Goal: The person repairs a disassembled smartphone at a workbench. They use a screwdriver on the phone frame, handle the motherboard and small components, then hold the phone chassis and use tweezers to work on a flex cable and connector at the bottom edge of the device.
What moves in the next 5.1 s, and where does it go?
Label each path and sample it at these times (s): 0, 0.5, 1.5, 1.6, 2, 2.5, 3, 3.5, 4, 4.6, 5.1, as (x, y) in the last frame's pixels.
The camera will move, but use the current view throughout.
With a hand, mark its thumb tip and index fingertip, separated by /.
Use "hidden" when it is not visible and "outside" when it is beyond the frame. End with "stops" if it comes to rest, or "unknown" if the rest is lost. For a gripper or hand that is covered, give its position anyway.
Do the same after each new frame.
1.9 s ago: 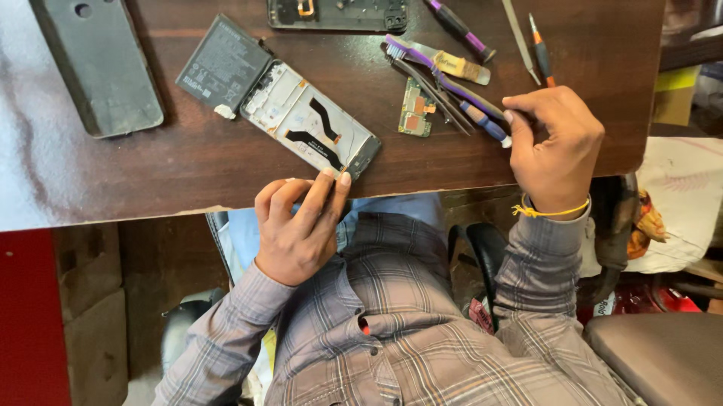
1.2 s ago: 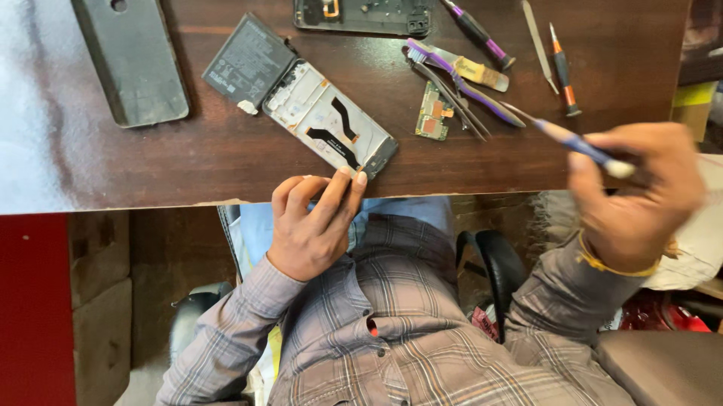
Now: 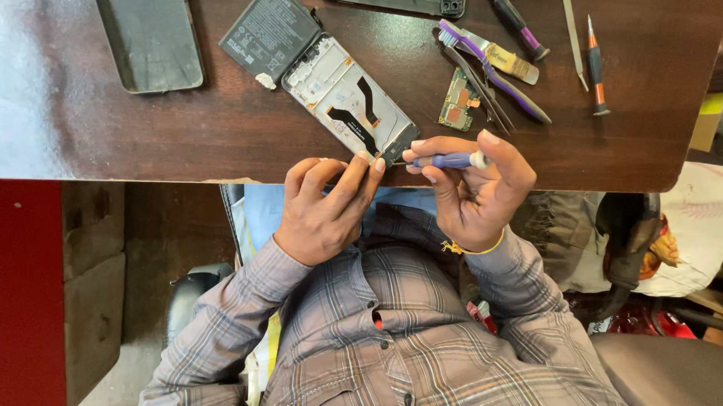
blue screwdriver with white cap: (443, 161) (438, 166) (422, 172) (422, 172) (428, 174) (420, 179) (431, 182) (432, 183) (429, 187) hidden hidden
left hand: (356, 194)/(380, 159) (356, 194)/(382, 161) (362, 196)/(389, 164) (362, 198)/(389, 164) (365, 201)/(392, 167) (369, 204)/(394, 171) (369, 209)/(394, 174) stops
right hand: (430, 167)/(485, 135) (426, 174)/(480, 142) (407, 175)/(430, 160) (421, 176)/(433, 159) (426, 177)/(441, 163) (421, 180)/(433, 170) (413, 184)/(440, 166) (434, 180)/(445, 170) (413, 216)/(445, 180) (428, 188)/(429, 190) (395, 204)/(406, 192)

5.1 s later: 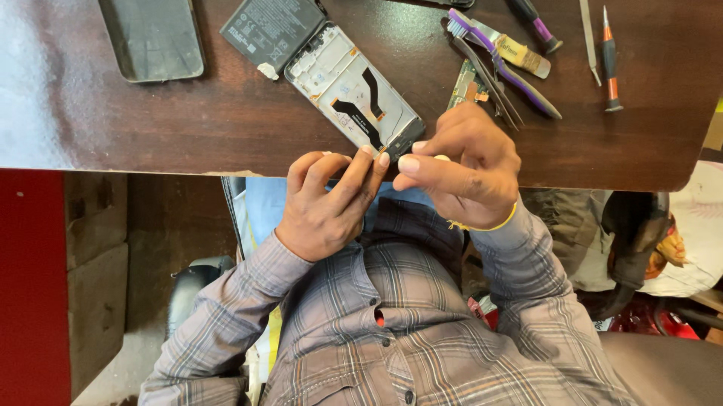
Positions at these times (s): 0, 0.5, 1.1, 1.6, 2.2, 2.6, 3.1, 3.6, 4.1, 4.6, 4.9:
blue screwdriver with white cap: hidden (409, 157) (410, 161) (410, 162) (411, 164) (413, 165) (416, 166) (420, 167) (411, 166) (481, 151) (501, 144)
left hand: (361, 187)/(384, 154) (357, 190)/(382, 155) (362, 192)/(387, 157) (370, 187)/(385, 159) (375, 195)/(391, 164) stops
right hand: (389, 178)/(399, 162) (410, 189)/(423, 152) (403, 173)/(415, 168) (406, 170)/(405, 168) (413, 170)/(415, 173) (425, 171)/(423, 171) (421, 168)/(424, 169) (407, 191)/(428, 162) (411, 203)/(425, 174) (464, 161)/(503, 127) (481, 148)/(571, 111)

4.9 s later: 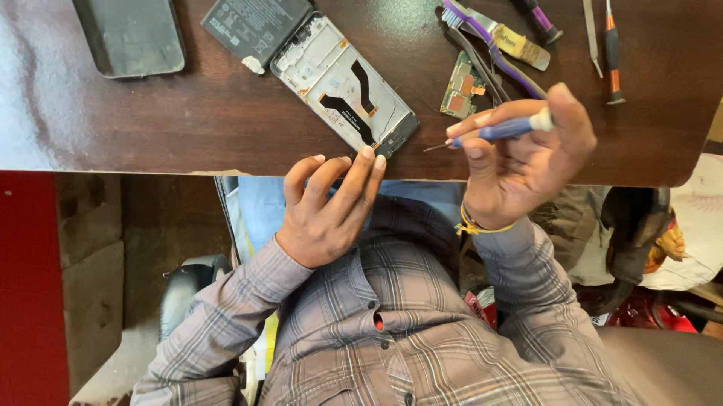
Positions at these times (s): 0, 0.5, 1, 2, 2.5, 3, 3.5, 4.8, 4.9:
blue screwdriver with white cap: (493, 133) (486, 128) (612, 76) outside outside (442, 68) (451, 160) (443, 162) (470, 144)
right hand: (471, 137)/(566, 96) (466, 133)/(548, 91) (592, 89)/(628, 53) outside outside unknown

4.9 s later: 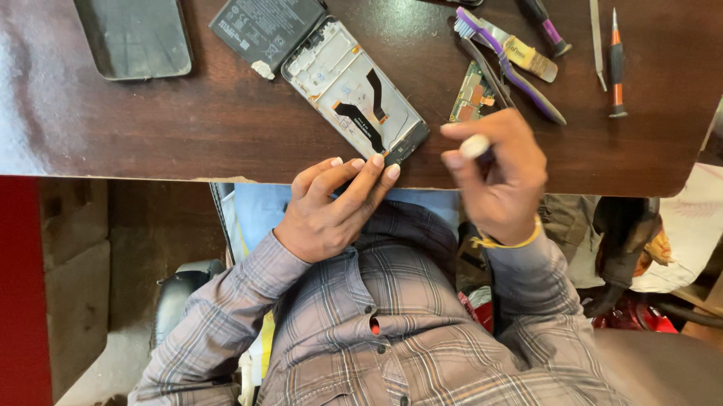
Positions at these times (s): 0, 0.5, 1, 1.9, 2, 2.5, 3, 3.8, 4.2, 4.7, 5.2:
blue screwdriver with white cap: (481, 155) (504, 167) (495, 167) (490, 161) (490, 161) (478, 162) (454, 163) (469, 149) (459, 149) (441, 161) (460, 144)
right hand: (448, 149)/(451, 132) (482, 181)/(528, 142) (471, 175)/(560, 158) (465, 168)/(545, 152) (465, 170)/(543, 154) (455, 171)/(538, 153) (447, 167)/(466, 156) (436, 171)/(499, 124) (441, 160)/(484, 129) (442, 158)/(457, 151) (424, 164)/(496, 121)

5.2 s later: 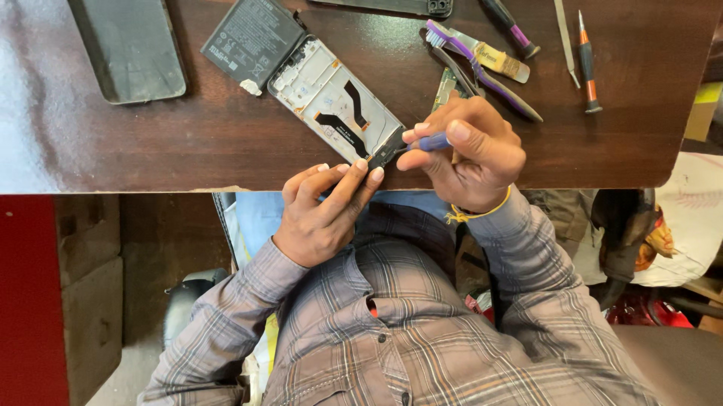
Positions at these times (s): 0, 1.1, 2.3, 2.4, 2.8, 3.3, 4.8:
blue screwdriver with white cap: (429, 143) (432, 149) (454, 147) (452, 148) (437, 154) (418, 157) (421, 152)
right hand: (402, 163)/(454, 120) (415, 178)/(458, 132) (440, 155)/(500, 122) (439, 155)/(498, 125) (421, 161)/(472, 130) (395, 169)/(425, 140) (412, 159)/(435, 132)

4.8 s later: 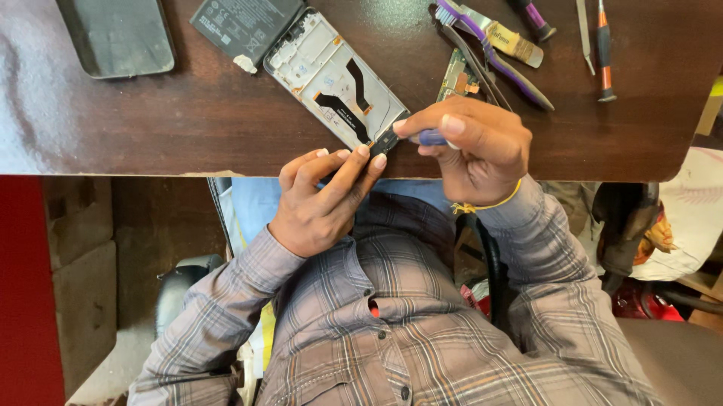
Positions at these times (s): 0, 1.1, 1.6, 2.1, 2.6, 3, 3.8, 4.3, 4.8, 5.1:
blue screwdriver with white cap: (429, 138) (428, 139) (428, 138) (430, 143) (431, 145) (422, 151) (427, 147) stops
right hand: (418, 145)/(446, 114) (429, 141)/(446, 122) (419, 141)/(445, 119) (416, 144)/(445, 126) (407, 164)/(450, 124) (404, 155)/(431, 139) (432, 142)/(429, 138) (402, 159)/(435, 131) (414, 159)/(445, 124) (416, 147)/(439, 129)

